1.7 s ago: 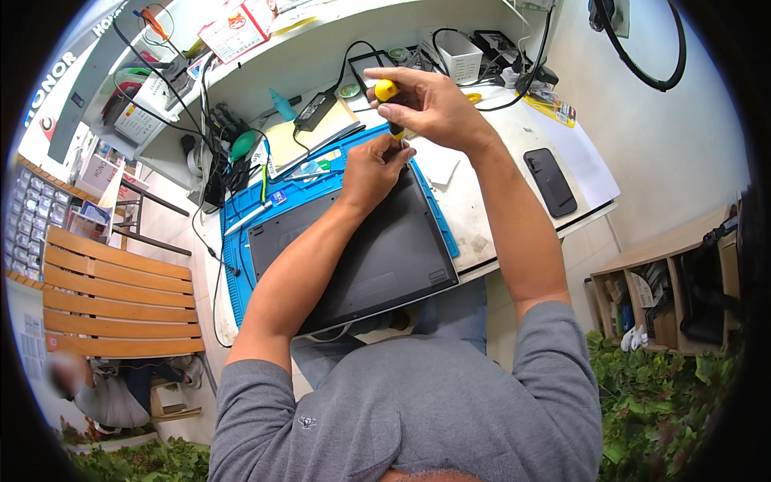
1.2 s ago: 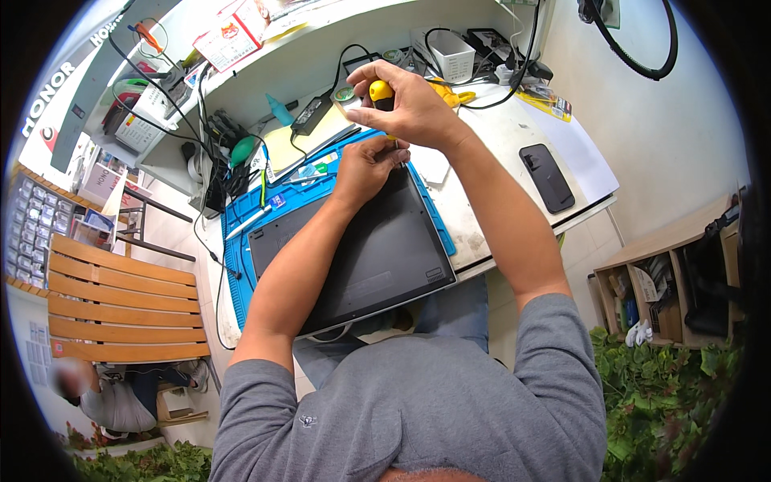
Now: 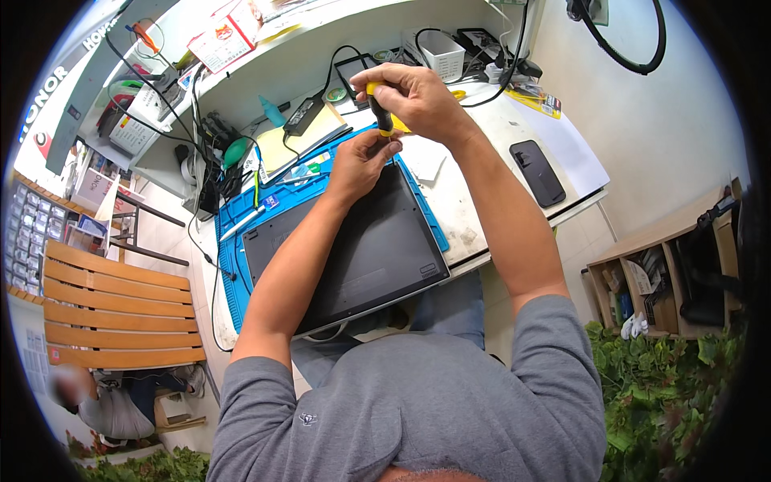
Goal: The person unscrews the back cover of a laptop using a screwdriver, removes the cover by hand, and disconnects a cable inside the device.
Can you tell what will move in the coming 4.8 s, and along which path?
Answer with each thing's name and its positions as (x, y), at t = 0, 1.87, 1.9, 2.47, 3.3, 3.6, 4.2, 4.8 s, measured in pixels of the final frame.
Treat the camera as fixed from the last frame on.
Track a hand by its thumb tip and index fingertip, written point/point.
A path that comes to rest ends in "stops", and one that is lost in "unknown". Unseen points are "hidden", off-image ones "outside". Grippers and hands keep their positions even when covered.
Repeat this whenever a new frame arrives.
yellow and black screwdriver: (382, 116) (331, 89) (331, 89) (377, 131) (397, 145) (407, 146) (403, 154) (311, 95)
left hand: (403, 147)/(398, 142) (366, 117)/(357, 120) (365, 115)/(356, 119) (401, 173)/(402, 166) (419, 195)/(413, 189) (420, 196)/(410, 194) (421, 196)/(411, 192) (351, 117)/(348, 118)
right hand: (367, 95)/(357, 81) (372, 147)/(371, 135) (370, 147)/(370, 136) (378, 133)/(361, 83) (371, 160)/(375, 116) (365, 152)/(367, 109) (369, 146)/(369, 116) (375, 139)/(374, 128)

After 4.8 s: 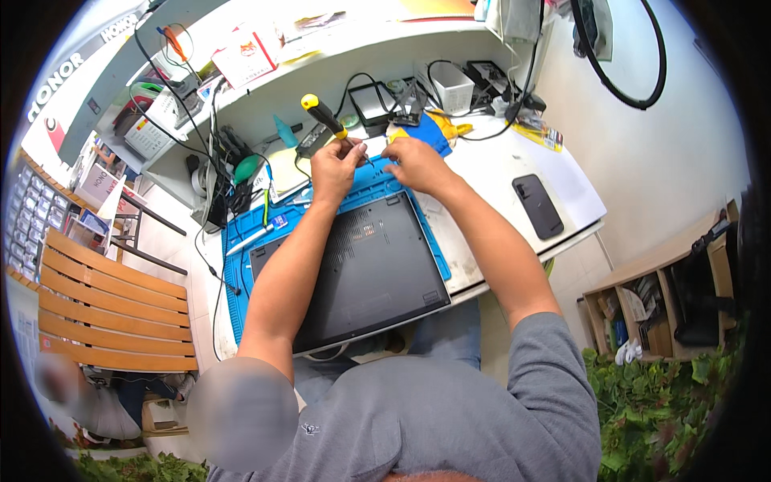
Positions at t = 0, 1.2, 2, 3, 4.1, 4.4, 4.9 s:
yellow and black screwdriver: (329, 120) (452, 248) (457, 253) (457, 260) (471, 254) (456, 254) (444, 255)
left hand: (365, 146)/(362, 145) (449, 295)/(452, 284) (461, 292)/(446, 287) (456, 295)/(451, 285) (462, 292)/(457, 285) (457, 294)/(452, 285) (454, 294)/(450, 284)
right hand: (387, 168)/(386, 157) (427, 262)/(454, 221) (437, 270)/(449, 221) (436, 268)/(454, 233) (437, 252)/(441, 209) (423, 263)/(426, 213) (423, 269)/(420, 226)

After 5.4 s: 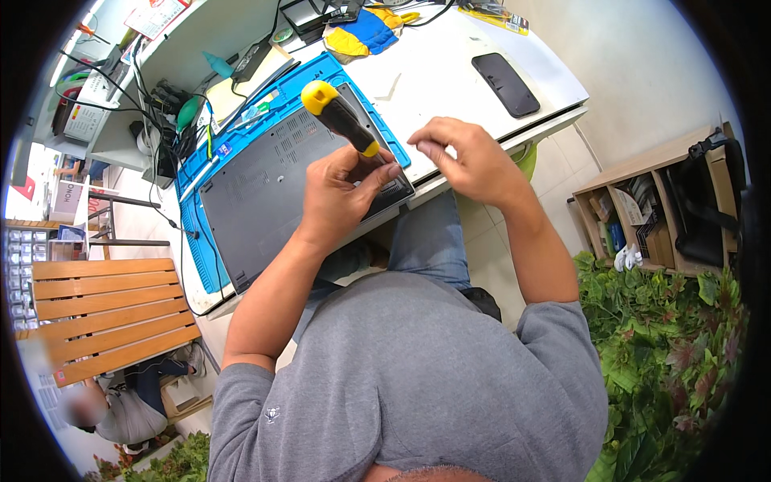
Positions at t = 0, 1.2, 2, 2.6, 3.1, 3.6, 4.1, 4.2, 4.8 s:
yellow and black screwdriver: (347, 125) (188, 200) (227, 150) (235, 142) (231, 136) (246, 132) (233, 147) (233, 148) (225, 150)
left hand: (396, 170)/(390, 159) (243, 212)/(236, 203) (271, 174)/(265, 169) (278, 171)/(270, 164) (278, 163)/(273, 161) (282, 164)/(275, 162) (274, 169)/(267, 167) stops
right hand: (419, 148)/(411, 136) (341, 88)/(335, 75) (207, 161)/(181, 146) (195, 179)/(179, 157) (193, 155)/(182, 141) (194, 149)/(183, 129) (192, 152)/(181, 134) (209, 134)/(203, 118) (294, 151)/(283, 149)

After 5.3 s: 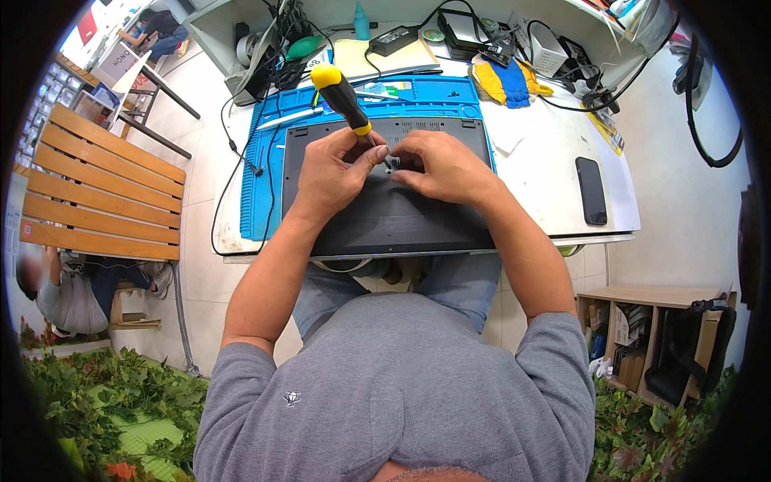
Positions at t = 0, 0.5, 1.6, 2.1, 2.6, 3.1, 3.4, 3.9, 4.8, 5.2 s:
yellow and black screwdriver: (347, 108) (324, 145) (229, 221) (259, 229) (234, 222) (241, 220) (238, 221) (233, 216) (222, 223) (209, 200)
left hand: (387, 152)/(382, 145) (365, 196)/(361, 186) (272, 245)/(269, 232) (282, 256)/(283, 242) (284, 250)/(270, 240) (279, 247)/(272, 233) (277, 246)/(265, 231) (281, 246)/(269, 239) (267, 240)/(260, 232) (252, 212)/(246, 204)
right hand: (401, 167)/(397, 155) (443, 90)/(440, 84) (394, 174)/(392, 167) (228, 241)/(199, 204) (212, 246)/(186, 224) (205, 245)/(183, 230) (204, 248)/(183, 230) (187, 238)/(191, 226) (299, 245)/(289, 232) (330, 184)/(348, 179)

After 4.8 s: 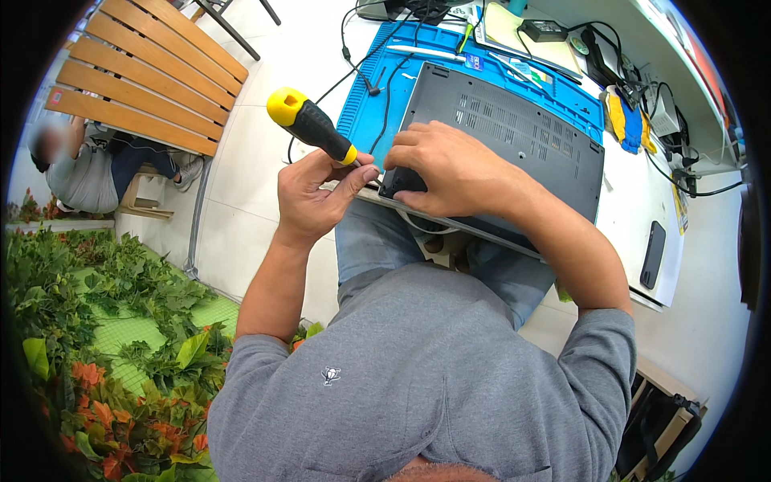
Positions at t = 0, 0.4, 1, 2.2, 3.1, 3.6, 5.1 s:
yellow and black screwdriver: (320, 131) (313, 98) (354, 66) (295, 52) (353, 10) (443, 15) (443, 18)
flat white and blue pry tool: hidden (528, 71) (528, 71) (528, 71) (528, 71) (528, 71) (563, 42)
left hand: (370, 171)/(365, 159) (364, 133)/(360, 121) (391, 97)/(389, 86) (337, 75)/(333, 68) (355, 56)/(350, 54) (424, 43)/(412, 37) (574, 46)/(576, 41)
right hand: (404, 189)/(396, 171) (461, 140)/(479, 143) (596, 118)/(594, 114) (595, 120)/(589, 106) (594, 159)/(598, 151) (589, 166)/(600, 152) (573, 226)/(595, 200)

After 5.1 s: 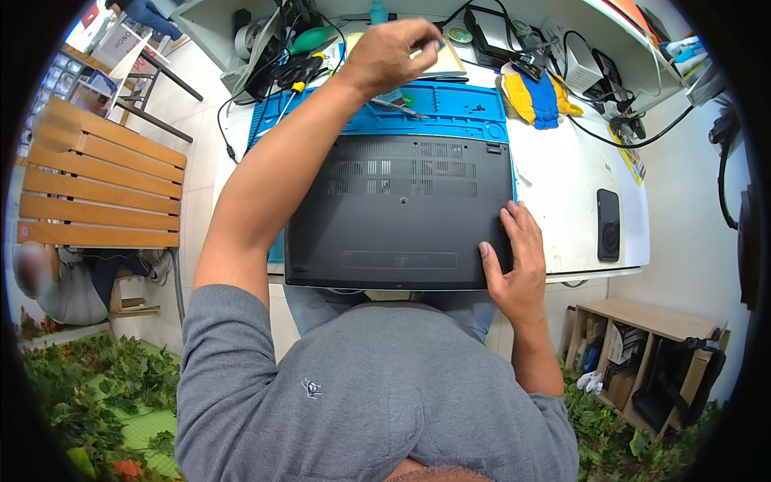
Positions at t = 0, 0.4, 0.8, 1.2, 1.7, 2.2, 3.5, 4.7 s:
flat white and blue pry tool: (426, 47) (213, 106) (251, 272) (259, 270) (274, 263) (258, 267) (261, 260) (252, 258)
left hand: (435, 48)/(437, 40) (213, 90)/(214, 64) (274, 268)/(271, 267) (285, 271)/(276, 275) (287, 270)/(278, 276) (284, 267)/(282, 266) (286, 265)/(282, 273) (280, 268)/(276, 263)
right hand: (490, 244)/(508, 209) (435, 204)/(430, 163) (351, 343)/(338, 323) (356, 314)/(352, 299) (357, 306)/(343, 286) (323, 289)/(313, 268) (296, 278)/(300, 259) (281, 277)/(246, 251)

